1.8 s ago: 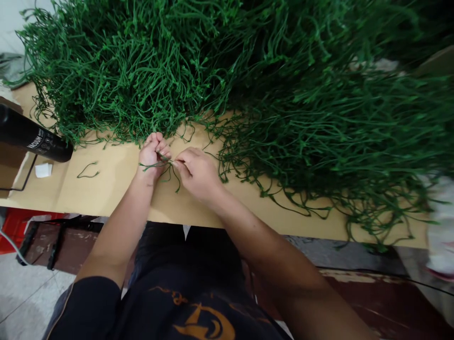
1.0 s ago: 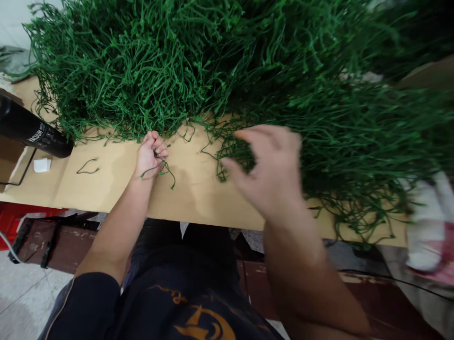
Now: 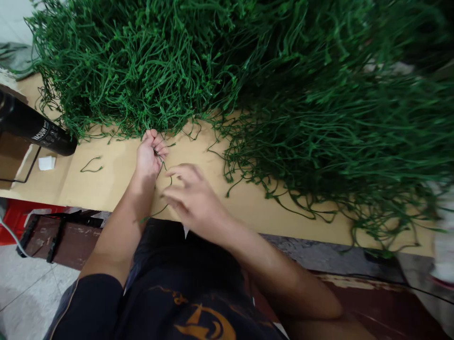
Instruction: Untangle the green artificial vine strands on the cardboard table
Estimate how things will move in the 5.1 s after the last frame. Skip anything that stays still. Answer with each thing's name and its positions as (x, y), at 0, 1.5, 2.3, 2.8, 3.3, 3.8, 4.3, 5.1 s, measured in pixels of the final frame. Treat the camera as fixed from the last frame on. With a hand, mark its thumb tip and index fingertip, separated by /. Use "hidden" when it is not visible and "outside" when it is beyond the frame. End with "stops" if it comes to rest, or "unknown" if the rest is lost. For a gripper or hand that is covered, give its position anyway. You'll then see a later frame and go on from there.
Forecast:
branched green vine sprig: (162, 161) (169, 148) (162, 197) hidden hidden hidden hidden hidden
V-shaped green vine strand: (91, 165) (91, 165) (91, 165) (91, 165) (91, 165) (120, 171) hidden hidden
left hand: (151, 129)/(153, 136) (169, 157)/(163, 168) (142, 206)/(145, 215) (102, 225)/(102, 226) (76, 176)/(75, 172) (116, 166)/(113, 168) (304, 136)/(309, 135) (241, 158)/(238, 165)
right hand: (163, 200)/(161, 207) (265, 158)/(257, 153) (183, 175)/(178, 160) (203, 187)/(196, 185) (201, 192)/(195, 193) (201, 192)/(195, 195) (224, 173)/(222, 153) (278, 123)/(264, 121)

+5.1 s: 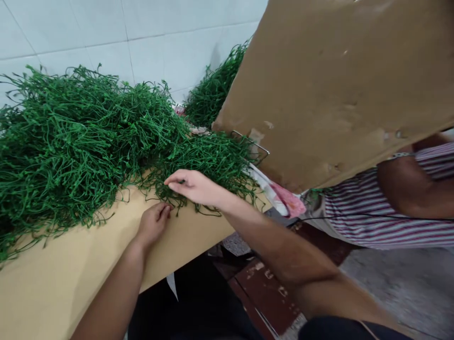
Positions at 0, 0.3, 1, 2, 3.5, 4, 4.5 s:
small tangled green vine bunch: hidden hidden (137, 200) (148, 227) (143, 235) (140, 230) hidden
left hand: (168, 208)/(171, 212) (168, 206)/(171, 212) (129, 191)/(144, 195) (145, 215)/(148, 211) (130, 236)/(132, 251) (149, 262)/(150, 282) (155, 204)/(149, 194)
right hand: (168, 185)/(164, 184) (136, 146)/(142, 125) (144, 223)/(145, 229) (148, 219)/(154, 197) (129, 223)/(136, 228) (129, 214)/(137, 221) (126, 212)/(133, 215)

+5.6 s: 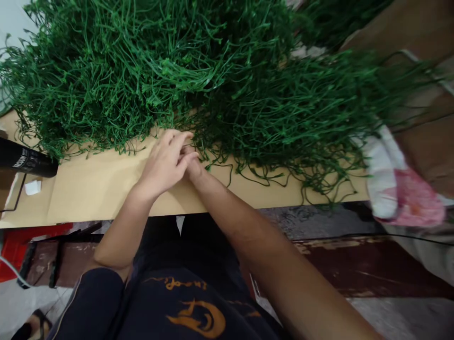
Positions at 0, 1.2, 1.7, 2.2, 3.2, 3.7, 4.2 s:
small tangled green vine bunch: hidden hidden (163, 154) (164, 158) (165, 165) (136, 158) hidden
left hand: (192, 151)/(191, 142) (215, 159)/(214, 160) (164, 154)/(155, 150) (166, 148)/(160, 163) (166, 175)/(169, 181) (131, 148)/(135, 157) (187, 135)/(183, 133)

